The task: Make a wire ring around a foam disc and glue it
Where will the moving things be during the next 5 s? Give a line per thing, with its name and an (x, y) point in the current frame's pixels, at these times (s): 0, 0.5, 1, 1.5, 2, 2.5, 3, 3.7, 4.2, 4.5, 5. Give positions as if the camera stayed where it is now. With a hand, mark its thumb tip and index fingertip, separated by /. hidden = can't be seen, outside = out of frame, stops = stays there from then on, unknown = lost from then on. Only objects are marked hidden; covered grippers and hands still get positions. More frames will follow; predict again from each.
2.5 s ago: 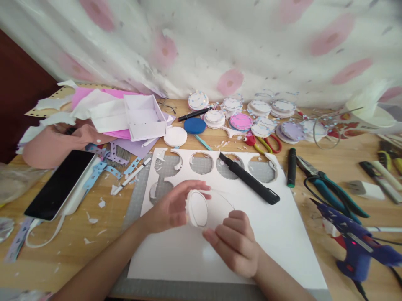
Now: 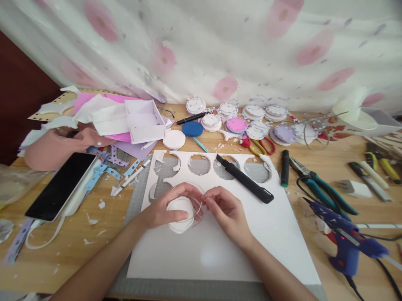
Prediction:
white foam disc: (180, 214) (180, 210) (177, 199) (179, 202) (178, 203) (178, 210) (188, 205) (192, 212) (197, 192) (199, 194) (195, 200)
thin silver wire loop: (189, 212) (185, 212) (183, 199) (187, 199) (183, 202) (183, 204) (192, 207) (196, 210) (199, 202) (200, 197) (197, 204)
left hand: (191, 218)/(201, 197) (194, 212)/(199, 191) (189, 196)/(189, 180) (183, 186)/(189, 184) (179, 180)/(187, 184) (173, 178)/(189, 182) (176, 188)/(198, 180) (176, 224)/(195, 189) (185, 224)/(192, 175) (188, 222)/(192, 176) (186, 232)/(193, 183)
right hand: (208, 198)/(205, 201) (209, 198)/(208, 194) (197, 211)/(196, 228) (199, 211)/(209, 228) (192, 214)/(201, 232) (197, 207)/(196, 224) (211, 195)/(204, 205) (220, 194)/(216, 194) (217, 195)/(213, 196) (219, 194)/(213, 193) (213, 194)/(207, 195)

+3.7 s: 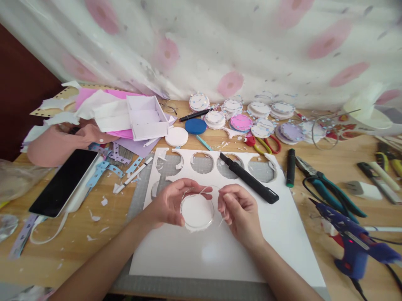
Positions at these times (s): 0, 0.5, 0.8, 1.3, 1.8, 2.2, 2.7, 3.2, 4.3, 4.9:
white foam disc: (196, 212) (200, 191) (203, 193) (198, 200) (196, 205) (182, 197) (185, 199) (189, 213) (181, 204) (198, 198)
thin silver wire loop: (199, 210) (202, 201) (203, 197) (201, 204) (198, 202) (192, 202) (199, 204) (200, 218) (195, 198) (203, 198)
left hand: (179, 225)/(199, 189) (188, 224)/(195, 174) (191, 223)/(195, 175) (189, 233)/(196, 182) (188, 226)/(192, 181) (182, 220)/(190, 176) (189, 217)/(195, 182) (190, 220)/(202, 197) (180, 187)/(200, 181) (184, 210)/(198, 176)
right hand: (224, 195)/(219, 194) (221, 195)/(217, 196) (222, 194)/(217, 193) (216, 193)/(211, 194) (219, 190)/(218, 194) (211, 194)/(211, 199) (214, 193)/(213, 197) (207, 202)/(206, 205) (210, 193)/(212, 208) (227, 190)/(225, 203)

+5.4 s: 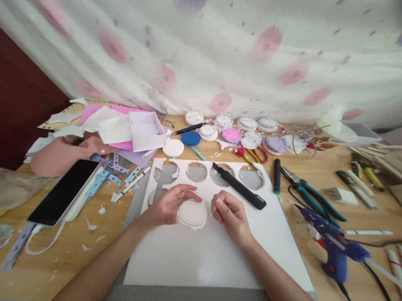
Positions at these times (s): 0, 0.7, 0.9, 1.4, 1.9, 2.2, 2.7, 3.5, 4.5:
white foam disc: (192, 213) (193, 214) (192, 216) (184, 218) (187, 214) (190, 207) (177, 198) (180, 209) (176, 209)
thin silver wire loop: (195, 209) (194, 213) (194, 214) (191, 209) (194, 208) (195, 203) (184, 200) (186, 210) (183, 208)
left hand: (176, 221)/(195, 188) (179, 236)/(199, 193) (179, 239)/(199, 195) (181, 241)/(197, 198) (177, 226)/(198, 190) (183, 223)/(192, 182) (174, 184)/(192, 183) (177, 199)/(198, 201) (178, 208)/(197, 203)
right hand: (217, 199)/(215, 211) (216, 202)/(214, 213) (215, 201)/(213, 212) (211, 201)/(214, 214) (212, 197)/(213, 211) (215, 193)/(212, 206) (202, 203)/(201, 220) (197, 208)/(202, 227) (212, 201)/(212, 209)

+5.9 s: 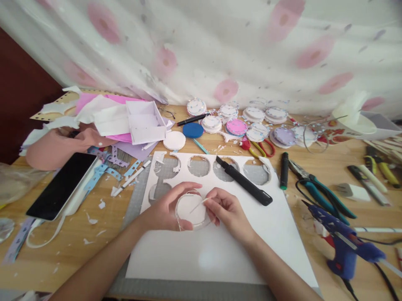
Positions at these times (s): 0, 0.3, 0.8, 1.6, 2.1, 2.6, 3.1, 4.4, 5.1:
white foam disc: (191, 211) (189, 208) (190, 197) (189, 202) (190, 205) (197, 209) (198, 208) (197, 212) (197, 214)
thin silver wire loop: (193, 210) (191, 208) (192, 196) (192, 203) (192, 207) (195, 214) (195, 216) (194, 225) (192, 232)
left hand: (193, 230)/(198, 186) (193, 221)/(198, 190) (191, 222)/(194, 181) (192, 219)/(197, 189) (191, 221)/(198, 193) (178, 189)/(186, 183) (189, 199)/(193, 202) (190, 213)/(193, 215) (189, 212)/(195, 220)
right hand: (205, 199)/(207, 207) (206, 198)/(207, 204) (208, 200)/(209, 205) (202, 207)/(206, 210) (205, 205)/(208, 217) (204, 208)/(222, 221) (203, 209)/(220, 222) (202, 216)/(218, 229) (201, 218)/(218, 231)

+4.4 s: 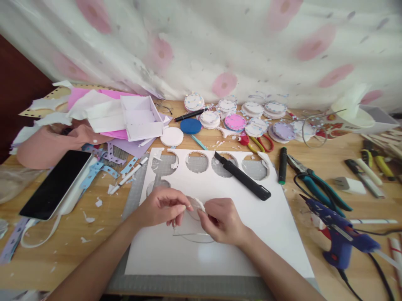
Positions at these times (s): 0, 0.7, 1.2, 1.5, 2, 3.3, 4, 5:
white foam disc: (195, 208) (196, 210) (199, 197) (198, 195) (193, 200) (195, 213) (197, 203) (196, 205)
thin silver wire loop: (192, 222) (191, 229) (198, 202) (198, 202) (196, 207) (202, 219) (203, 210) (197, 206)
left hand: (188, 210)/(192, 212) (187, 209)/(194, 216) (184, 196)/(190, 202) (184, 193)/(185, 206) (184, 192)/(177, 207) (189, 201)/(173, 213) (195, 235)/(204, 218) (199, 215)/(194, 189)
right hand: (201, 212)/(217, 225) (199, 214)/(217, 227) (207, 196)/(220, 212) (206, 195)/(220, 212) (206, 193)/(205, 197) (203, 202)/(215, 220) (207, 196)/(218, 214) (204, 203)/(213, 222)

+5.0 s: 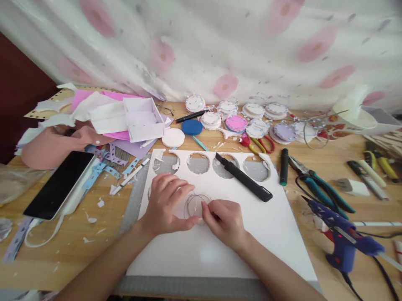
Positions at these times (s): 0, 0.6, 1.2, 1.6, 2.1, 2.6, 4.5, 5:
white foam disc: (197, 207) (195, 207) (193, 206) (196, 205) (186, 205) stops
thin silver wire loop: (198, 207) (196, 207) (197, 206) (198, 205) (190, 205) hidden (188, 204) (188, 204)
black utility knife: (244, 178) (244, 178) (244, 178) (244, 178) (244, 178) (244, 178) (252, 181) (249, 161)
left hand: (200, 216)/(195, 190) (202, 217)/(196, 197) (201, 225)/(198, 189) (200, 230)/(201, 191) (195, 214)/(198, 201) (194, 211)/(197, 200) unknown
right hand: (205, 204)/(214, 224) (204, 203)/(214, 221) (205, 196)/(216, 213) (207, 191)/(215, 208) (199, 216)/(200, 208) (192, 206)/(196, 204) (249, 191)/(245, 190) (252, 172)/(247, 154)

